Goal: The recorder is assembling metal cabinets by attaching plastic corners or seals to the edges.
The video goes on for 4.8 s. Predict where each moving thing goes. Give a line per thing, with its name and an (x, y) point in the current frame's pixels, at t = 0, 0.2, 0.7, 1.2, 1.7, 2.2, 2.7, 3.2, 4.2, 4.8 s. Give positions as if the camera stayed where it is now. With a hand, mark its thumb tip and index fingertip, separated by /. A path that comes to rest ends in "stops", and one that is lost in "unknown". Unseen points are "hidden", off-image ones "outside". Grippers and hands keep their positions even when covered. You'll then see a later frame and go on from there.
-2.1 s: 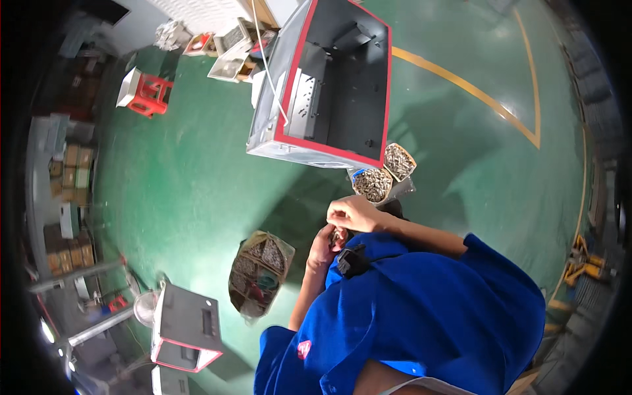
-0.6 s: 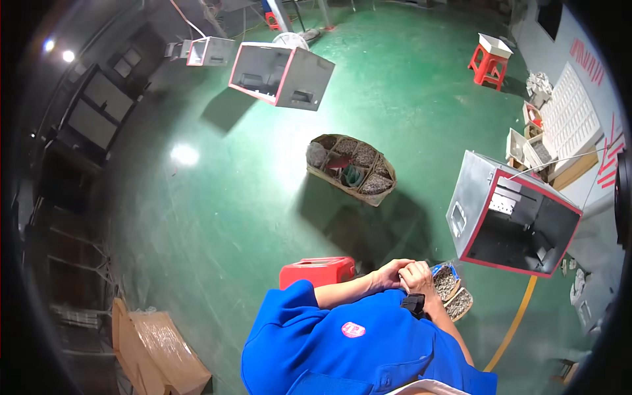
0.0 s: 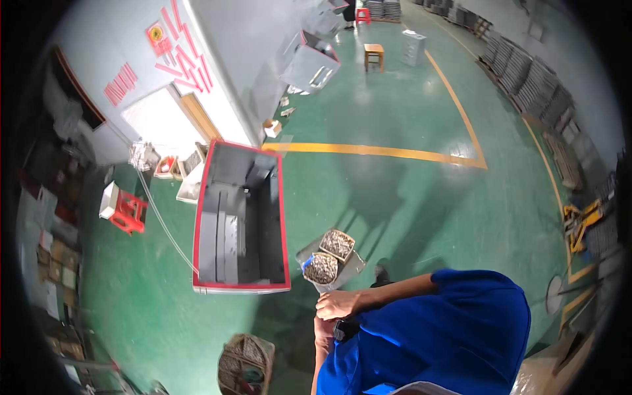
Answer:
grey metal cabinet with red-taped rim: (311, 64) (311, 64) (311, 64) (311, 64) (311, 64) (311, 64) (311, 64) (311, 64) (297, 89) (298, 95)
handful of small metal fasteners: (329, 324) (344, 295) (383, 234) (397, 209) (366, 172) (338, 164) (320, 151) (304, 153) (311, 147) (310, 151)
left hand: (323, 309)/(328, 303) (339, 283)/(347, 279) (383, 226)/(390, 225) (396, 198)/(402, 201) (361, 164)/(368, 166) (327, 161)/(337, 159) (308, 153)/(316, 150) (293, 154)/(300, 150) (310, 145)/(310, 146) (301, 146)/(306, 145)
right hand: (327, 320)/(327, 314) (347, 291)/(347, 286) (396, 224)/(394, 222) (409, 190)/(406, 189) (365, 161)/(365, 162) (329, 143)/(328, 144) (310, 143)/(309, 144) (296, 141)/(296, 142) (294, 74)/(289, 72) (295, 83)/(295, 83)

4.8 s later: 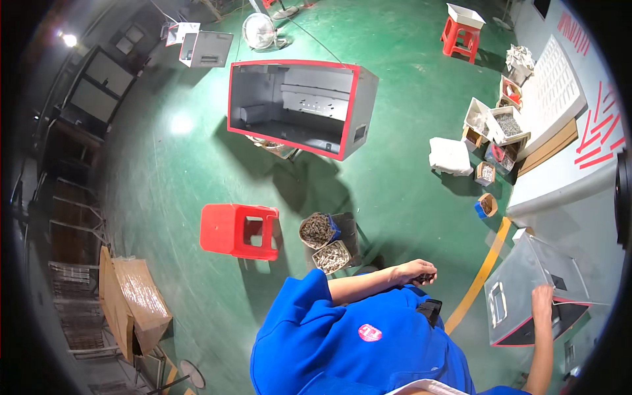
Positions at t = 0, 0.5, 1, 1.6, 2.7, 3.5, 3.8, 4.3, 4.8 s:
grey metal cabinet with red-taped rim: (531, 289) (540, 299) (541, 316) (521, 301) (495, 309) (486, 307) (488, 290) (490, 269) (503, 292)
handful of small metal fasteners: (423, 278) (414, 280) (425, 310) (419, 332) (439, 315) (424, 323) (420, 324) (419, 319) (421, 331)
left hand: (436, 269)/(434, 277) (426, 270)/(422, 278) (435, 301)/(433, 308) (428, 322)/(430, 327) (445, 295)/(441, 316) (430, 302)/(429, 320) (425, 303)/(425, 321) (423, 300)/(424, 317) (432, 321)/(431, 328)
right hand: (538, 294)/(538, 293) (520, 300)/(521, 300) (513, 289)/(514, 288) (510, 268)/(511, 266) (477, 289)/(490, 277) (467, 291)/(465, 286) (485, 264)/(485, 258) (466, 225)/(470, 220) (475, 271)/(484, 256)

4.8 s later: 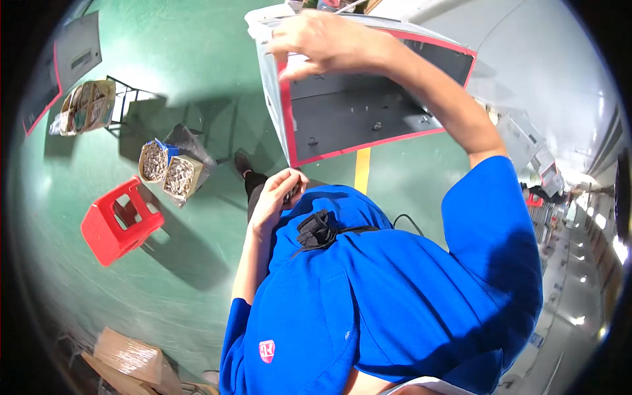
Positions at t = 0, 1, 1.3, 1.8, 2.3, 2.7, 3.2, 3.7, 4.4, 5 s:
grey metal cabinet with red-taped rim: (360, 91) (369, 80) (380, 79) (380, 79) (374, 97) (335, 91) (306, 70) (265, 73) (239, 59) (235, 59)
handful of small metal fasteners: (291, 193) (227, 188) (271, 180) (297, 190) (283, 191) (279, 197) (282, 197) (269, 187) (235, 181) (237, 183)
small metal fastener: hidden hidden (288, 168) (385, 112) (401, 93) (392, 119) (389, 110) (367, 107) (321, 87) (328, 90)
left hand: (295, 173)/(303, 182) (224, 160)/(235, 177) (273, 153)/(276, 173) (308, 164)/(299, 187) (292, 167)/(287, 186) (288, 170)/(284, 191) (292, 177)/(284, 198) (274, 165)/(272, 184) (243, 157)/(238, 176) (246, 158)/(242, 179)
right hand: (287, 76)/(291, 54) (298, 180)/(292, 169) (296, 175)/(290, 163) (387, 113)/(386, 113) (403, 96)/(402, 95) (395, 127)/(394, 125) (390, 116)/(391, 114) (368, 105)/(369, 105) (326, 91)/(327, 89) (332, 91)/(332, 90)

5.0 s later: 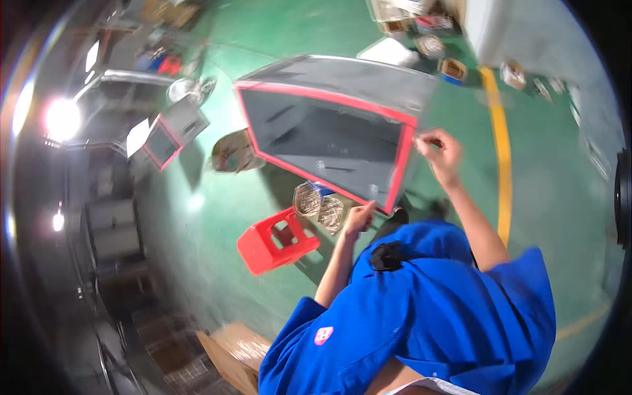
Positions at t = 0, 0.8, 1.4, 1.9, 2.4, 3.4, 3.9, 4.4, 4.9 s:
grey metal cabinet with red-taped rim: (334, 126) (288, 140) (278, 131) (266, 132) (257, 132) (232, 125) (228, 123) (213, 131) (280, 125)
handful of small metal fasteners: (364, 221) (355, 206) (337, 203) (342, 201) (343, 198) (313, 184) (307, 182) (310, 180) (319, 191)
small metal fastener: (416, 140) (382, 120) (347, 112) (346, 101) (340, 95) (296, 87) (289, 88) hidden hidden
left hand: (372, 200)/(369, 217) (357, 188)/(359, 202) (337, 184)/(337, 199) (344, 180)/(344, 198) (344, 176)/(344, 195) (310, 164)/(314, 178) (304, 162)/(307, 176) (304, 163)/(311, 176) (326, 182)/(326, 174)
right hand: (419, 141)/(420, 139) (384, 120)/(385, 117) (349, 110)/(350, 110) (348, 101)/(348, 99) (344, 93)/(342, 92) (298, 86)/(298, 85) (290, 87)/(292, 87) (292, 84)/(299, 89) (314, 185)/(314, 178)

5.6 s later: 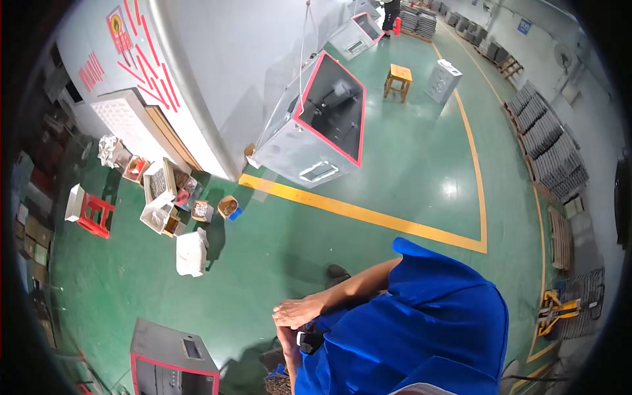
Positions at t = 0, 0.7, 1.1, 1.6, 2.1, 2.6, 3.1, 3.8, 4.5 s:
left hand: (280, 314)/(288, 313) (303, 283)/(310, 283) (322, 263)/(327, 263) (329, 251)/(333, 252) (326, 251)/(327, 251) (325, 250)/(325, 248) (340, 258)/(334, 253) (331, 271)/(330, 269) (321, 239)/(334, 242)
right hand: (290, 327)/(283, 322) (310, 299)/(309, 293) (334, 283)/(329, 278) (339, 259)/(335, 251) (335, 245)/(330, 245) (334, 244)/(330, 240) (345, 258)/(339, 256) (346, 260)/(342, 257) (327, 250)/(330, 245)

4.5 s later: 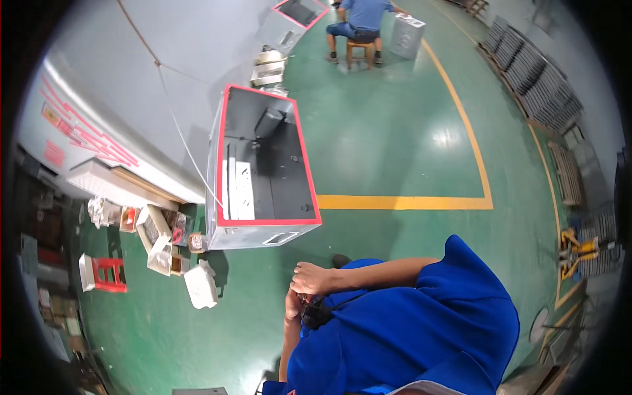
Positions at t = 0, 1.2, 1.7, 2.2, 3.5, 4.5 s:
handful of small metal fasteners: (304, 296) (369, 252) (395, 201) (371, 137) (293, 90) (270, 78)
left hand: (293, 283)/(307, 280) (363, 234)/(372, 238) (391, 185)/(400, 193) (373, 123)/(377, 132) (287, 85)/(294, 84) (258, 78)/(269, 75)
right hand: (301, 292)/(303, 286) (373, 240)/(374, 234) (396, 188)/(398, 186) (374, 129)/(376, 127) (292, 73)/(294, 75) (264, 71)/(260, 71)

